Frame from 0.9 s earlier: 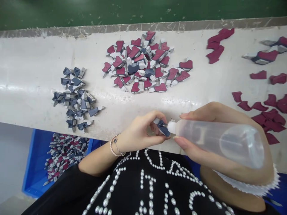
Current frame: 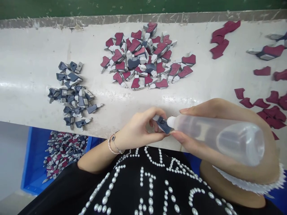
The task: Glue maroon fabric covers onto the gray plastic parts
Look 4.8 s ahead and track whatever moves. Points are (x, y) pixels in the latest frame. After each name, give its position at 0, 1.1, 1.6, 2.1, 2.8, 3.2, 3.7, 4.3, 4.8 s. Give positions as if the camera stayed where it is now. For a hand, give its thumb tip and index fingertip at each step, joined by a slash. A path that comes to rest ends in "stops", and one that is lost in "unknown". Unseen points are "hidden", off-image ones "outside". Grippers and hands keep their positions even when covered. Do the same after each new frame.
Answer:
clear plastic glue bottle: (220, 136) hidden hidden (265, 105) (174, 107) stops
gray plastic part: (163, 124) (161, 124) (163, 126) (156, 119) (152, 116) (151, 121) (156, 135) (164, 132) (159, 122)
maroon fabric cover: (239, 93) (239, 93) (239, 93) (242, 91) (245, 87) (229, 92) (216, 123) (186, 149) (165, 128)
left hand: (169, 136)/(166, 122) (162, 132)/(163, 122) (164, 135)/(166, 124) (160, 131)/(157, 117) (155, 121)/(150, 115) (157, 126)/(149, 118) (168, 145)/(155, 130) (172, 139)/(160, 128) (163, 130)/(158, 123)

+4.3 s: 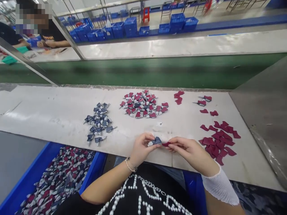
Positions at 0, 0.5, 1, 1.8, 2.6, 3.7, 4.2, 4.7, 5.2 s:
gray plastic part: (156, 142) (153, 135) (153, 135) (155, 141) (154, 139) (155, 144) (154, 145) (140, 124) (142, 103)
maroon fabric cover: (166, 145) (156, 137) (155, 137) (156, 145) (155, 141) (156, 147) (148, 135) (142, 126) hidden
left hand: (161, 145)/(154, 140) (155, 140)/(152, 135) (156, 142)/(153, 135) (158, 152)/(155, 142) (156, 149)/(153, 138) (157, 150)/(154, 147) (155, 149)/(154, 150) (143, 129)/(140, 124) (146, 103)/(143, 105)
right hand: (168, 143)/(166, 146) (158, 132)/(159, 137) (156, 133)/(159, 138) (158, 138)/(158, 145) (157, 142)/(151, 136) (158, 147)/(150, 141) (156, 147)/(151, 145) (181, 131)/(178, 129) (203, 112)/(202, 110)

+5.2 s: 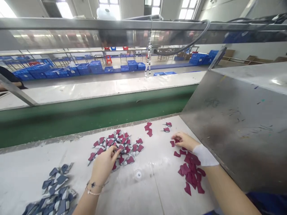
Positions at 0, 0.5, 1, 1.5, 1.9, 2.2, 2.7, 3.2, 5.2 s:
clear plastic glue bottle: (138, 175) (138, 175) (137, 179) (150, 184) (146, 189) (143, 185) (140, 194) (139, 196) (149, 201)
gray plastic part: (73, 213) (73, 213) (73, 213) (83, 196) (136, 197) (138, 201) (135, 202) (136, 203) (138, 209)
left hand: (119, 149)/(117, 151) (103, 146)/(104, 145) outside/(64, 208) (87, 196)/(90, 189) (140, 212)/(135, 192) (142, 214)/(137, 193) (142, 213)/(136, 196) (142, 214)/(137, 198) outside/(139, 204)
right hand: (170, 139)/(170, 137) (162, 147)/(161, 144) (135, 185)/(134, 172) (151, 183)/(152, 174) (150, 196)/(146, 185) (145, 191)/(147, 184) (139, 203)/(144, 192) (138, 205)/(143, 195) (142, 212)/(148, 202)

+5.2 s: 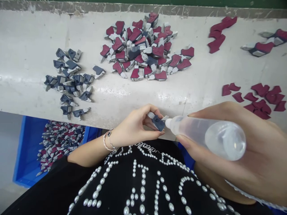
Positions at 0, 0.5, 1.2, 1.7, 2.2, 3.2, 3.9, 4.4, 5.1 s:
clear plastic glue bottle: (209, 135) (235, 122) (171, 94) stops
gray plastic part: (157, 122) (155, 120) (150, 116) (156, 120) (159, 116) (160, 118) (161, 124) (164, 129) (165, 129)
maroon fabric cover: (226, 90) (226, 90) (237, 83) (217, 91) (179, 127) (162, 121) (164, 128) (166, 134) (164, 135)
left hand: (165, 136)/(161, 119) (162, 133)/(156, 116) (154, 123)/(151, 113) (162, 128)/(155, 119) (163, 123)/(156, 114) (164, 129)/(161, 120) (166, 140)/(163, 127) (167, 147)/(165, 133) (164, 143)/(164, 133)
right hand: (179, 136)/(193, 130) (202, 124)/(217, 107) (221, 86)/(224, 82) (212, 92)/(213, 93) (184, 129)/(175, 120) (168, 121)/(173, 124) (168, 122)/(162, 126) (172, 129)/(166, 133) (168, 128)/(166, 131)

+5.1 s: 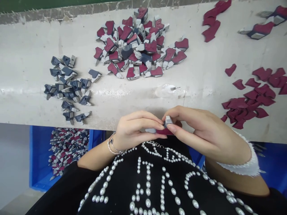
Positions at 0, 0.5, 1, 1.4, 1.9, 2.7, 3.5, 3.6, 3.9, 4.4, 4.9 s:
clear plastic glue bottle: (168, 91) (168, 91) (168, 91) (168, 91) (168, 91) (168, 91) (168, 91) (168, 91) (168, 91) (167, 96) (243, 114)
gray plastic part: (165, 125) (168, 129) (167, 128) (166, 127) (163, 121) (158, 125) (152, 128) (154, 130) (115, 49) hidden hidden
maroon fabric cover: (165, 131) (167, 136) (166, 136) (164, 134) (162, 126) hidden hidden hidden (121, 44) hidden hidden
gray plastic part: (94, 74) (94, 74) (94, 74) (94, 74) (94, 74) (94, 74) (94, 74) (94, 74) (94, 74) (95, 79) (128, 87)
left hand: (165, 139)/(164, 129) (166, 146)/(166, 135) (165, 145)/(164, 134) (162, 142)/(164, 132) (163, 135)/(160, 126) (163, 129)/(158, 127) (162, 141)/(148, 140) (159, 140)/(144, 137) (125, 46)/(119, 64) (98, 78)/(93, 70) (124, 94)/(122, 86)
right hand: (167, 124)/(166, 127) (173, 131)/(166, 132) (172, 131)/(167, 132) (167, 129)/(164, 130) (163, 127)/(158, 121) (167, 127)/(158, 127) (153, 131)/(150, 134) (156, 132)/(151, 131) (167, 103)/(164, 85) (167, 94)/(159, 91) (237, 125)/(213, 103)

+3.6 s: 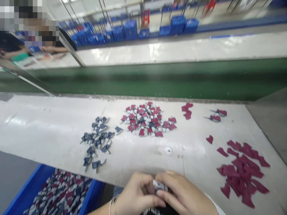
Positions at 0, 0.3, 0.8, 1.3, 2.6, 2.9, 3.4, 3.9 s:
clear plastic glue bottle: (167, 150) (167, 150) (167, 155) (207, 178) (190, 176) (189, 175) (192, 174) (191, 181)
gray plastic part: (160, 186) (137, 122) hidden hidden hidden hidden hidden hidden
gray plastic part: (118, 130) (118, 130) (117, 131) (142, 144) (163, 163) stops
left hand: (164, 199)/(151, 195) (143, 122)/(138, 128) (120, 132)/(119, 126) (140, 150)/(138, 143) (168, 178)/(163, 155) stops
right hand: (161, 187)/(157, 186) (168, 160)/(165, 145) (167, 154)/(162, 149) (201, 183)/(191, 166) (174, 175)/(176, 163) (173, 173)/(177, 163) (174, 174)/(176, 162) (173, 178)/(177, 170)

